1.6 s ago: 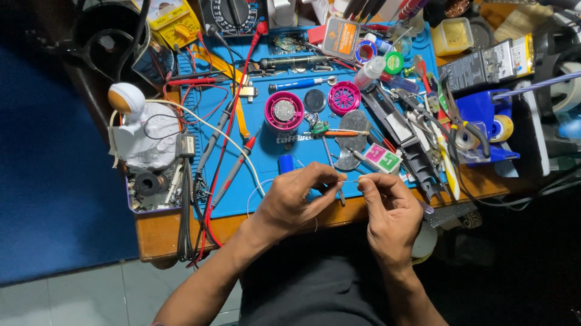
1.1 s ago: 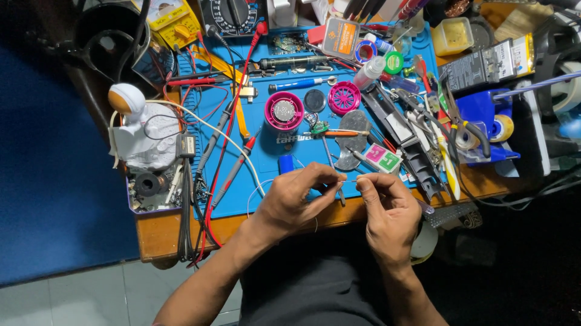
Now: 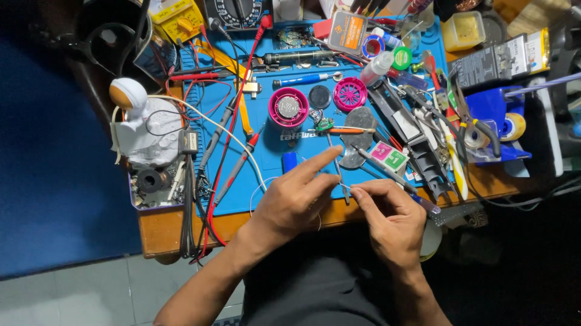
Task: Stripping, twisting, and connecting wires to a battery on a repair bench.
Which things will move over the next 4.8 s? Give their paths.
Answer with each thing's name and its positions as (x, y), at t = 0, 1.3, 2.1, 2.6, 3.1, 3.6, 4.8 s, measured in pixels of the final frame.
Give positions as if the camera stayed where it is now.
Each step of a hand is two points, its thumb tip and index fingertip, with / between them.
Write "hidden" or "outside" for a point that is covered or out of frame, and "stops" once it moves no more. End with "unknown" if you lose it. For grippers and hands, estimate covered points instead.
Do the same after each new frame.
blue cylindrical battery: (290, 164) (300, 170) (295, 169) (299, 166) hidden hidden (302, 170)
thin white wire: (345, 186) (329, 162) (322, 160) (325, 165) stops
left hand: (331, 183)/(340, 181) (319, 165)/(318, 161) (308, 164)/(313, 157) (311, 165)/(316, 160) stops
right hand: (350, 187)/(353, 187) (346, 179)/(371, 144) (331, 164)/(330, 161) (335, 170)/(331, 166) (334, 167)/(331, 163) (336, 168)/(331, 165) (331, 173)/(327, 160)

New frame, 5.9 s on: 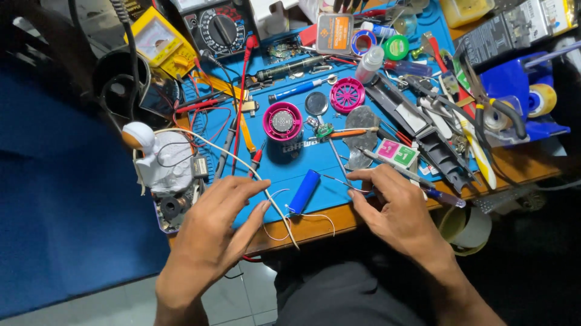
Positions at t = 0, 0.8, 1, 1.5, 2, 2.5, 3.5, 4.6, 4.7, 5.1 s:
blue cylindrical battery: (304, 192) (304, 192) (304, 192) (304, 192) (304, 192) (304, 192) (304, 192) (319, 184) stops
thin white wire: (346, 184) (345, 193) (343, 203) (327, 207) (311, 208) (309, 210) (315, 202) (332, 195) stops
left hand: (268, 208)/(270, 185) (297, 217)/(301, 205) (307, 224)/(308, 208) (316, 221)/(318, 208) (306, 217)/(306, 208) (303, 220)/(306, 210) (303, 218)/(309, 212) (324, 207)/(330, 199) stops
right hand: (351, 194)/(348, 177) (365, 218)/(359, 201) (360, 228)/(356, 214) (334, 225)/(334, 218) (318, 225)/(314, 216) (309, 222)/(305, 214) (316, 214)/(311, 214) (333, 198)/(329, 204) stops

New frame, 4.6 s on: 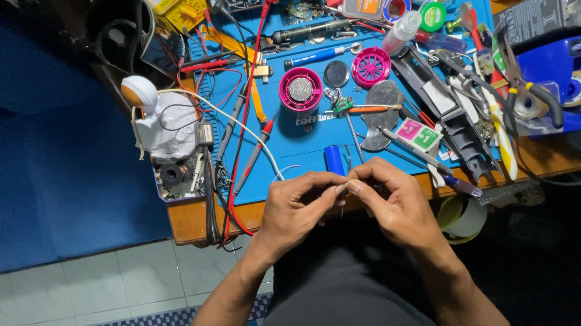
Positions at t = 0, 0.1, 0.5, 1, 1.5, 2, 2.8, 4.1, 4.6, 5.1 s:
left hand: (339, 188)/(347, 180) (340, 188)/(348, 181) (338, 186)/(344, 183) (335, 185)/(339, 179) (334, 186)/(338, 180) (336, 192)/(341, 186) stops
right hand: (349, 179)/(344, 185) (349, 180)/(346, 185) (351, 181)/(347, 188) (352, 184)/(347, 177) (355, 193)/(346, 183) (345, 198)/(346, 187) (349, 192)/(344, 191) (349, 193)/(343, 185) (343, 192)/(340, 189) (345, 191)/(342, 193)

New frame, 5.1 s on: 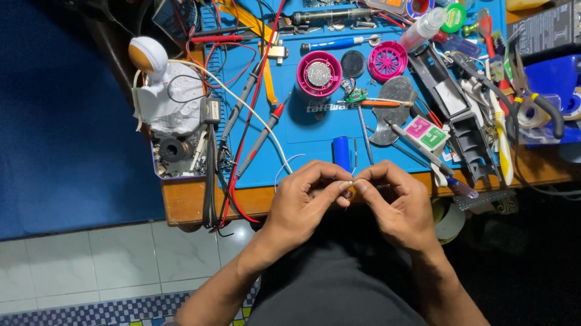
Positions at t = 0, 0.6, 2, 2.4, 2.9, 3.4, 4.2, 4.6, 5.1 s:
blue cylindrical battery: (342, 156) (342, 157) (341, 156) (341, 155) (340, 155) (342, 155) (355, 147) hidden hidden
thin white wire: (354, 170) (355, 169) (352, 170) (353, 170) (351, 170) (352, 174) (373, 172) (411, 139) (458, 129)
left hand: (343, 182)/(347, 177) (350, 186)/(360, 179) (344, 181)/(346, 173) (346, 184)/(348, 178) (345, 182)/(347, 175) (346, 180)/(349, 172) (367, 174)/(370, 167) (404, 144)/(403, 136) (452, 131)/(446, 134)
right hand: (354, 182)/(351, 183) (358, 179)/(355, 185) (353, 176)/(351, 178) (356, 177)/(357, 183) (355, 180)/(354, 182) (371, 170)/(356, 178) (390, 169)/(380, 168) (430, 130)/(425, 132) (488, 128)/(477, 108)

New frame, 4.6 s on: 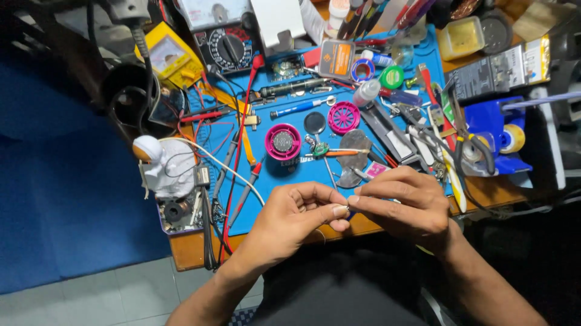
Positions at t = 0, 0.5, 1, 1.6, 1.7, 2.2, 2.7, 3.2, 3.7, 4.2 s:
blue cylindrical battery: hidden hidden hidden (375, 204) hidden hidden hidden hidden (361, 189) hidden
thin white wire: (348, 207) (377, 203) (377, 210) (386, 223) (382, 221) (380, 216) (379, 211) (378, 207) (379, 206) (379, 215)
left hand: (345, 210)/(347, 201) (374, 203)/(375, 201) (374, 210)/(374, 210) (378, 224)/(385, 217) (374, 219)/(379, 212) (377, 216)/(377, 213) (375, 211)/(375, 207) (372, 208)/(373, 202) (371, 208)/(374, 205) (372, 217)/(375, 211)
right hand: (359, 203)/(353, 206) (394, 206)/(382, 192) (386, 215)/(384, 206) (389, 221)/(394, 228) (389, 226)/(385, 223) (407, 213)/(399, 204) (400, 210)/(396, 204) (386, 205)/(389, 202) (382, 202)/(386, 209) (404, 212)/(397, 200)

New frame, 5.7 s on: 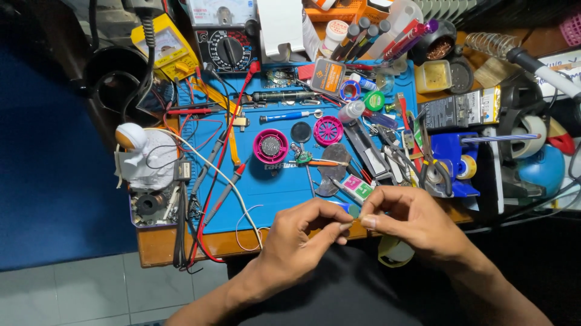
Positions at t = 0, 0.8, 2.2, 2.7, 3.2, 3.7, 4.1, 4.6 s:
thin white wire: (355, 220) (353, 229) (352, 231) (353, 233) (355, 226) (353, 233) (353, 236) (354, 239)
left hand: (344, 226)/(349, 219) (351, 230)/(347, 226) (348, 232)/(349, 228) (350, 233)/(351, 230) (349, 230)/(350, 225) (349, 236)/(350, 231) (348, 240)/(347, 234) (350, 240)/(349, 236)
right hand: (361, 220)/(363, 223) (363, 229)/(360, 227) (374, 231)/(357, 224) (363, 240)/(357, 228) (360, 225)/(360, 227) (372, 228)/(363, 228) (367, 230)/(359, 233) (368, 232)/(358, 234)

